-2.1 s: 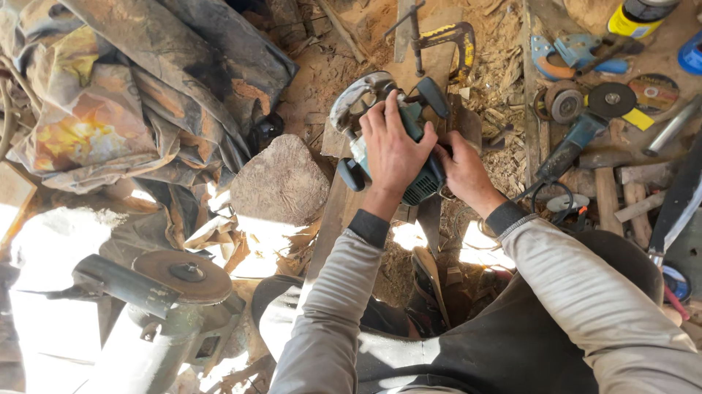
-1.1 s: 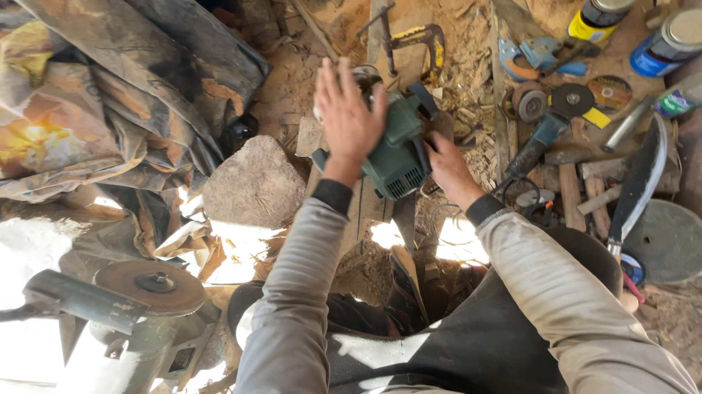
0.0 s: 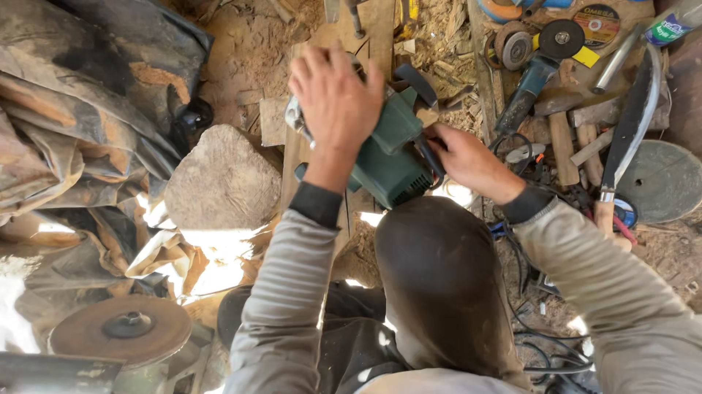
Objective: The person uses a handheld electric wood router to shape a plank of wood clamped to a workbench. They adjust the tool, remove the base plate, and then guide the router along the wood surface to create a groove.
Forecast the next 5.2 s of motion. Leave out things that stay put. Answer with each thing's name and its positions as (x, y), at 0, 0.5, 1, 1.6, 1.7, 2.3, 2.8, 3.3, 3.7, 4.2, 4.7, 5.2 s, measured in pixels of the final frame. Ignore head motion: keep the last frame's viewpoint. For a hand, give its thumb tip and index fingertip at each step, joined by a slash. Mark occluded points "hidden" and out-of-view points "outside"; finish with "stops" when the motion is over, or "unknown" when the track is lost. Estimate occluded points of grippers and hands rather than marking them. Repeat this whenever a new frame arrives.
green electric wood router: (375, 142) (367, 140) (370, 138) (380, 138) (378, 139) (378, 138) (369, 145) (371, 143) (386, 142) (399, 129) (391, 128) (386, 129)
left hand: (366, 59)/(327, 43) (330, 77)/(307, 82) (331, 80)/(309, 81) (336, 74)/(320, 78) (337, 72)/(320, 75) (324, 77)/(310, 81) (315, 85)/(305, 87) (322, 81)/(314, 75) (340, 74)/(336, 70) (340, 81)/(333, 78) (331, 84)/(328, 74) (356, 93)/(325, 77)
right hand: (422, 142)/(419, 138) (409, 157)/(411, 152) (409, 158)/(418, 157) (416, 164)/(424, 158) (418, 165)/(422, 158) (413, 162)/(423, 152) (442, 118)/(438, 98) (363, 89)/(342, 61) (384, 89)/(363, 64) (394, 71)/(366, 48) (405, 71)/(372, 49) (393, 55)/(362, 61)

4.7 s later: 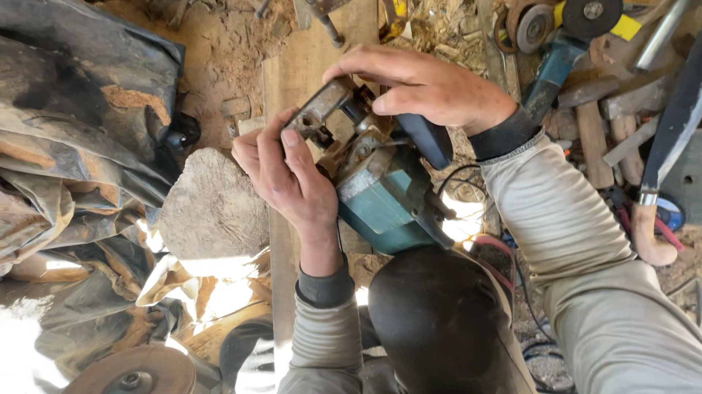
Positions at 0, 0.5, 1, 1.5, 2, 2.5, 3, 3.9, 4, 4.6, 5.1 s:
left hand: (291, 132)/(289, 115) (321, 146)/(284, 122) (321, 141)/(286, 120) (324, 136)/(287, 115) (319, 138)/(287, 118) (317, 142)/(285, 123) (319, 146)/(285, 125) stops
right hand: (384, 105)/(340, 77) (373, 68)/(337, 76) (396, 63)/(354, 56) (389, 134)/(383, 111) (446, 98)/(412, 78) (400, 135)/(392, 124) (415, 151)/(401, 133) (410, 128)/(395, 130) (408, 135)/(393, 132) (416, 167)/(395, 143) (418, 163)/(400, 150)

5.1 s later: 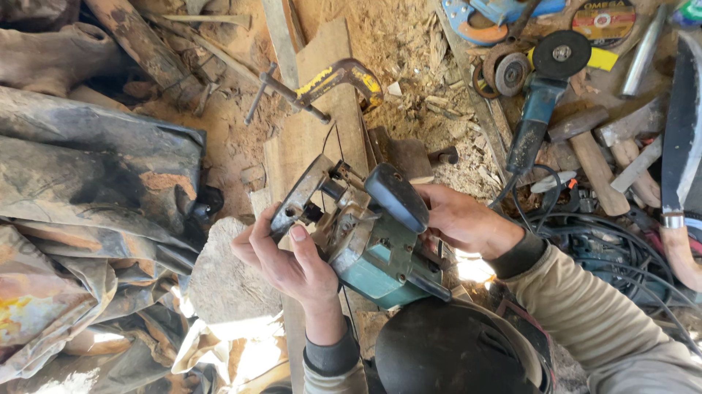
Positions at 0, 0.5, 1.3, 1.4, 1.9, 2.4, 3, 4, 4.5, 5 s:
left hand: (295, 229)/(272, 209) (294, 230)/(271, 210) (296, 229)/(271, 210) (295, 228)/(272, 209) (295, 228)/(271, 210) (292, 231)/(276, 213) (297, 236)/(281, 219) (297, 235)/(278, 216) (297, 237)/(278, 217) (289, 241)/(278, 214)
right hand: (407, 219)/(390, 208) (410, 218)/(392, 204) (414, 217)/(399, 202) (413, 220)/(398, 206) (363, 152)/(326, 154) (358, 170)/(325, 163) (441, 252)/(440, 239) (428, 261)/(431, 248) (423, 269)/(432, 252) (422, 267)/(432, 250)

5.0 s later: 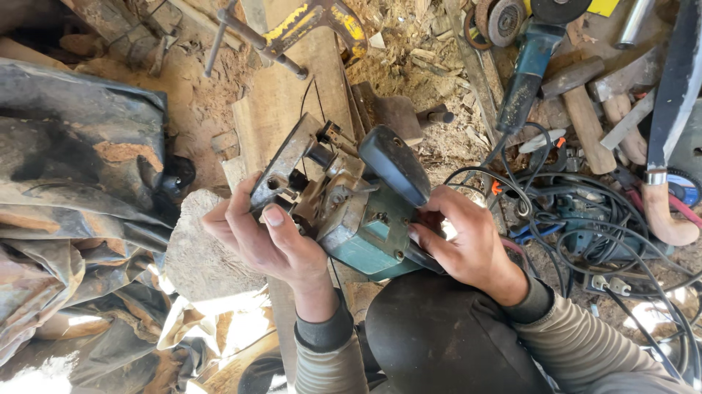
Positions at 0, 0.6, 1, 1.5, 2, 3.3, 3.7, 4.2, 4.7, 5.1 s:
green electric wood router: (349, 204) (350, 203) (349, 204) (349, 203) (351, 205) (353, 187) (324, 177) (371, 167) (303, 156) (276, 159)
left hand: (267, 211)/(253, 180) (265, 214)/(253, 180) (265, 214)/(252, 181) (267, 215)/(252, 182) (269, 215)/(254, 181) (356, 119)/(325, 59) (312, 240)/(291, 221) (323, 210)/(309, 209) (206, 193)/(208, 202) (213, 181)/(219, 183)
right hand: (413, 232)/(424, 214) (414, 228)/(427, 214) (413, 233)/(424, 212) (412, 229)/(422, 211) (415, 211)/(422, 210) (415, 215)/(414, 215) (405, 231)/(408, 220) (447, 193)/(433, 199) unknown

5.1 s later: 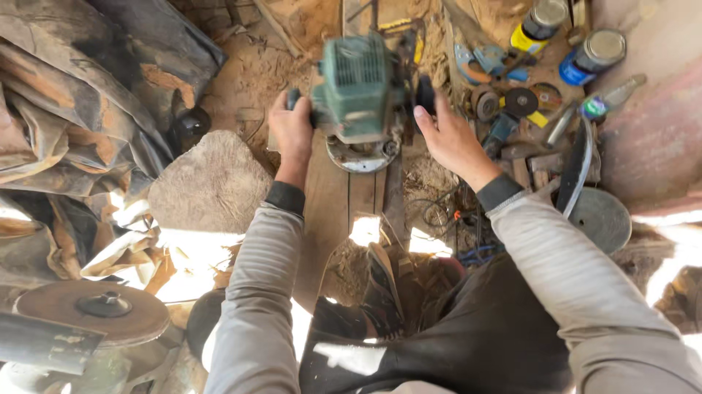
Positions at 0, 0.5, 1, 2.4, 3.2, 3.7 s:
green electric wood router: (358, 98) (362, 109) (370, 125) (360, 112) (367, 118) (366, 122)
left hand: (303, 98)/(302, 104) (310, 112)/(307, 119) stops
right hand: (416, 108)/(437, 93) (435, 102)/(440, 98) (445, 121)/(470, 132) (432, 148)/(455, 115) (417, 87)/(417, 87) (420, 84)/(416, 89)

